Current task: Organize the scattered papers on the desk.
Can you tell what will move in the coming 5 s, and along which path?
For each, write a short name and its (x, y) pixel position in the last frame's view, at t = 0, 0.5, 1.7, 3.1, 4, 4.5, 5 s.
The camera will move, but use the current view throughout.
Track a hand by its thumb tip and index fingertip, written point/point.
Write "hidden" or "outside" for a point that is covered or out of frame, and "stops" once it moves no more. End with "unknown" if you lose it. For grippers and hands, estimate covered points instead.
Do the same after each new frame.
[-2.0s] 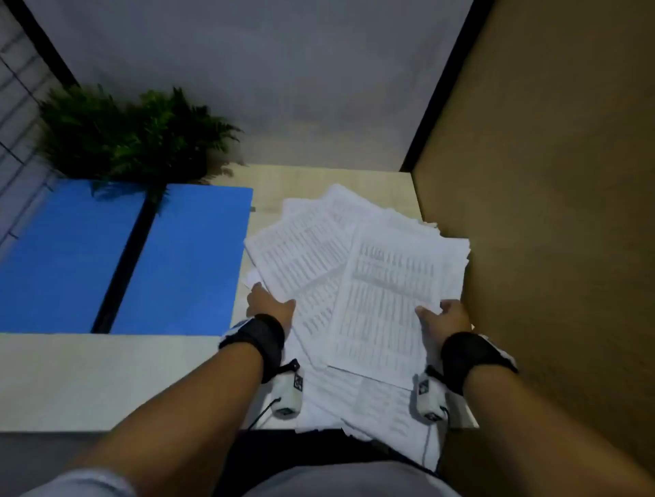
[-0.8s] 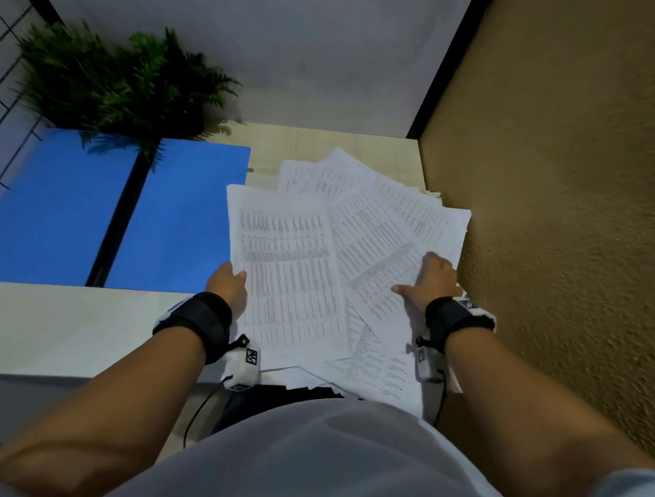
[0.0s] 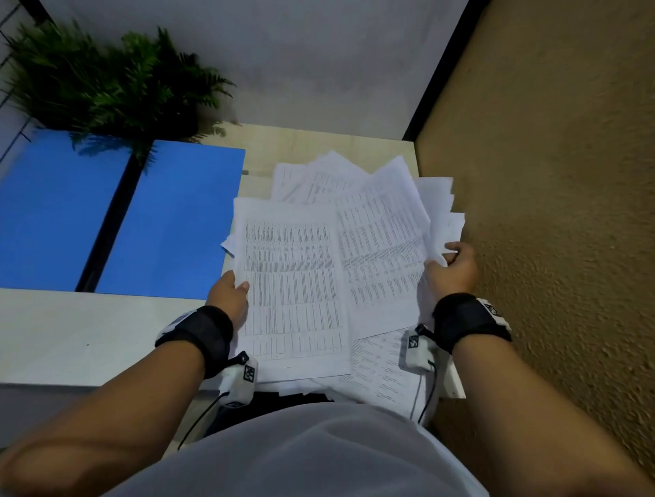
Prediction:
stack of printed papers: (292, 287) (292, 279) (260, 258) (299, 255) (306, 266) (323, 258) (335, 277)
few printed sheets: (384, 251) (471, 141) hidden hidden hidden hidden hidden
printed sheet: hidden hidden (368, 306) (399, 312) hidden hidden hidden
left hand: (241, 283)/(239, 292) (244, 272)/(247, 276) (216, 276)/(219, 259) (254, 267)/(249, 258) (262, 281)/(261, 267) (281, 249)/(278, 244) (293, 282)/(280, 265)
right hand: (434, 263)/(439, 251) (561, 173)/(552, 166) (399, 273)/(404, 281) (441, 267)/(432, 269) (368, 259)/(369, 266) (395, 279)/(389, 270) (396, 268)/(388, 275)

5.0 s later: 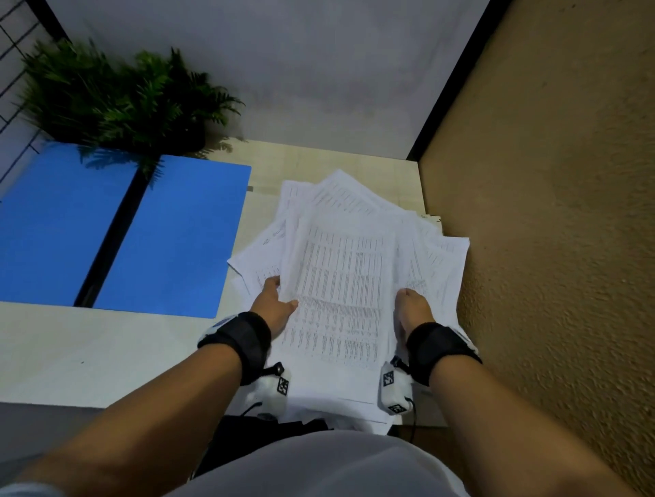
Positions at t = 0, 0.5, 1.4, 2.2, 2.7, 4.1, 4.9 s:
stack of printed papers: (338, 297) (332, 296) (319, 309) (309, 287) (309, 371) (296, 311) (290, 326)
few printed sheets: hidden hidden hidden (395, 322) (357, 250) hidden hidden
printed sheet: hidden hidden hidden hidden hidden (389, 291) (311, 322)
left hand: (295, 302)/(283, 284) (301, 295)/(293, 282) (278, 298)/(278, 288) (272, 261)/(272, 263) (271, 262)/(254, 257) (256, 313)/(257, 290) (265, 302)/(257, 315)
right hand: (400, 290)/(391, 296) (363, 299)/(364, 286) (371, 315)/(373, 308) (439, 309)/(436, 311) (418, 271)/(409, 261) (415, 299)/(422, 295) (364, 294)/(368, 288)

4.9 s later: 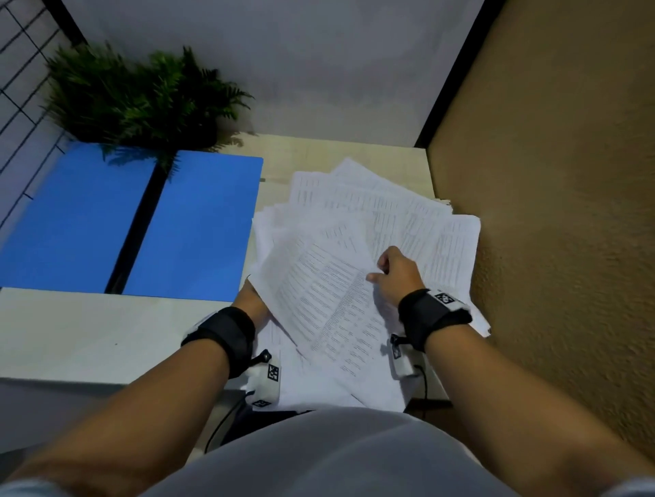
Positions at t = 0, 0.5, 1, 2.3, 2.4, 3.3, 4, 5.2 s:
stack of printed papers: (307, 307) (325, 294) (302, 288) (302, 267) (298, 267) (319, 287) (313, 290) (302, 291)
printed sheet: hidden hidden (387, 330) (350, 330) (355, 329) hidden hidden hidden
few printed sheets: hidden hidden hidden (405, 228) (405, 228) (405, 228) (408, 232) (417, 198)
left hand: (282, 285)/(276, 298) (283, 268)/(276, 274) (268, 298)/(264, 279) (275, 274)/(269, 270) (272, 275)/(268, 271) (295, 273)/(272, 270) (267, 275)/(268, 275) (282, 272)/(267, 272)
right hand: (378, 274)/(382, 268) (389, 288)/(390, 287) (381, 300)/(394, 298) (388, 311)/(388, 300) (399, 311)/(403, 307) (365, 287)/(367, 280) (394, 266)/(405, 269) (438, 233)/(447, 219)

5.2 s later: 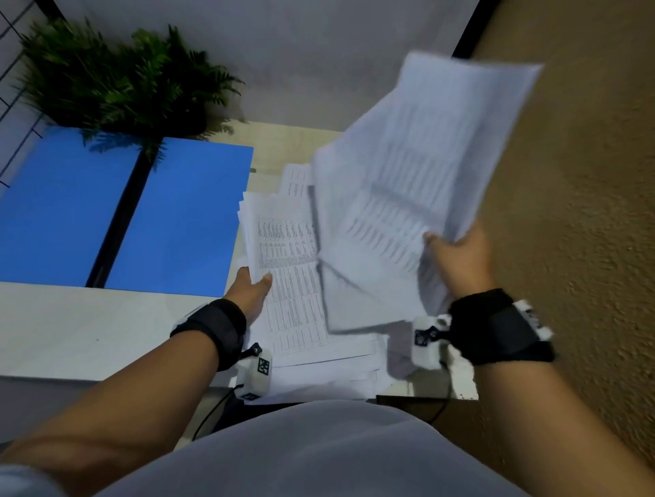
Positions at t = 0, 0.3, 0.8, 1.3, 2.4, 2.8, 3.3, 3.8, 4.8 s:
stack of printed papers: (292, 287) (314, 289) (310, 293) (309, 292) (313, 290) (303, 258) (322, 264) (320, 281) (297, 283)
few printed sheets: (434, 256) (434, 256) (409, 257) (430, 239) hidden hidden hidden hidden hidden
few printed sheets: hidden hidden hidden hidden hidden (386, 290) (395, 305) (483, 215) hidden
left hand: (271, 267)/(256, 267) (289, 267)/(258, 264) (279, 285)/(267, 269) (279, 288)/(266, 273) (277, 289)/(265, 270) (262, 253)/(253, 249) (280, 251)/(269, 245) (280, 275)/(271, 265) (263, 288)/(252, 269)
right hand: (431, 231)/(441, 217) (362, 301)/(355, 292) (415, 290)/(422, 284) (450, 271)/(453, 268) (360, 282)/(363, 283) (399, 288)/(395, 282) (399, 292)/(400, 295) (564, 218)/(563, 222) (375, 298)/(386, 289)

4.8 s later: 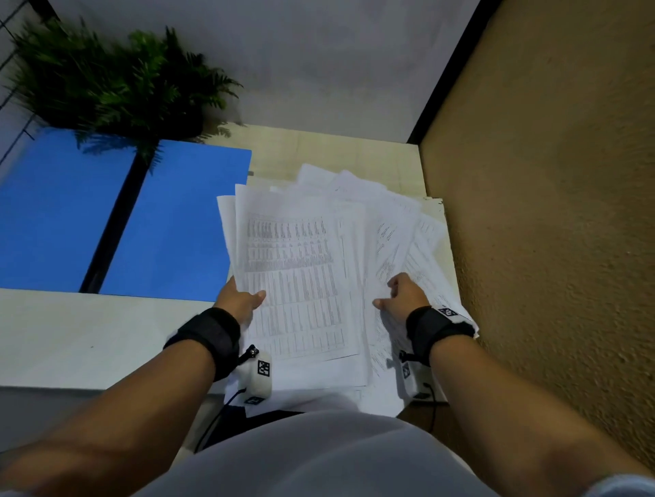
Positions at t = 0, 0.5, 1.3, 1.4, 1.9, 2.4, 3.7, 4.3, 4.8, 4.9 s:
stack of printed papers: (297, 287) (289, 283) (301, 294) (300, 294) (284, 304) (288, 304) (294, 292) (305, 295) stops
few printed sheets: (389, 231) (393, 220) (391, 209) (398, 203) (389, 219) (355, 272) hidden hidden hidden hidden
few printed sheets: hidden hidden hidden hidden hidden hidden (383, 236) (401, 267) (473, 206) (467, 169)
left hand: (263, 292)/(251, 273) (255, 291)/(246, 272) (263, 299)/(261, 281) (263, 300)/(260, 279) (264, 260)/(242, 270) (264, 300)/(252, 274) (263, 301)/(254, 284) (271, 294)/(265, 277) (275, 299)/(267, 278) (277, 299)/(268, 278)
right hand: (375, 302)/(386, 293) (435, 279)/(425, 264) (383, 258)/(388, 259) (403, 249)/(404, 247) (422, 240)/(425, 242) (403, 289)/(408, 289) (373, 277)/(390, 276) (427, 300)/(450, 284) (560, 205)/(560, 200) (544, 193)/(543, 194)

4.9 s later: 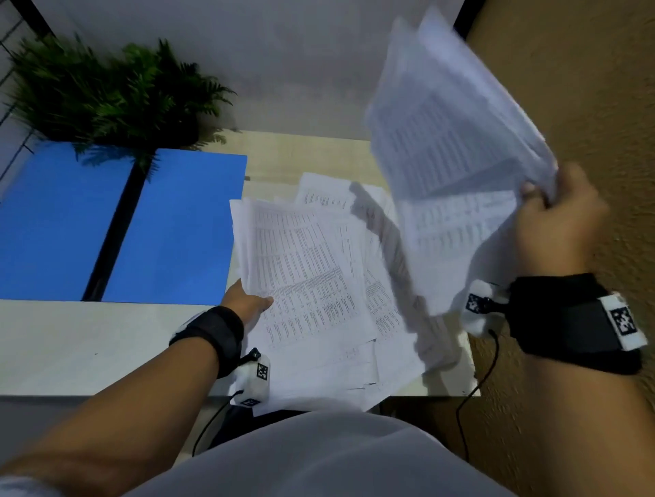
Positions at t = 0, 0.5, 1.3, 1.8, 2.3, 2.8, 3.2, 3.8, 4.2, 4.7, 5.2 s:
stack of printed papers: (304, 295) (305, 298) (293, 287) (309, 295) (311, 296) (315, 295) (317, 298) (305, 292) (302, 293) (301, 305) (305, 299)
few printed sheets: (338, 195) (338, 195) (376, 184) (435, 147) (368, 206) hidden hidden hidden hidden hidden hidden
few printed sheets: hidden hidden hidden hidden hidden (370, 199) (370, 199) (389, 231) (398, 248) (405, 151) hidden
left hand: (276, 300)/(266, 280) (279, 289)/(260, 278) (260, 303)/(247, 288) (288, 285)/(269, 278) (282, 303)/(271, 283) (272, 306)/(262, 285) (291, 308)/(270, 283) (270, 308)/(262, 287) (271, 306)/(255, 289) (281, 308)/(261, 289) (275, 309)/(267, 291)
right hand: (530, 185)/(530, 186) (354, 310)/(355, 314) (385, 241)/(384, 240) (494, 153)/(502, 137) (371, 256)/(368, 261) (420, 285)/(412, 290) (371, 296)/(372, 310) (402, 276)/(405, 275) (401, 278)/(428, 272) (445, 193)/(449, 179) (367, 278)/(362, 279)

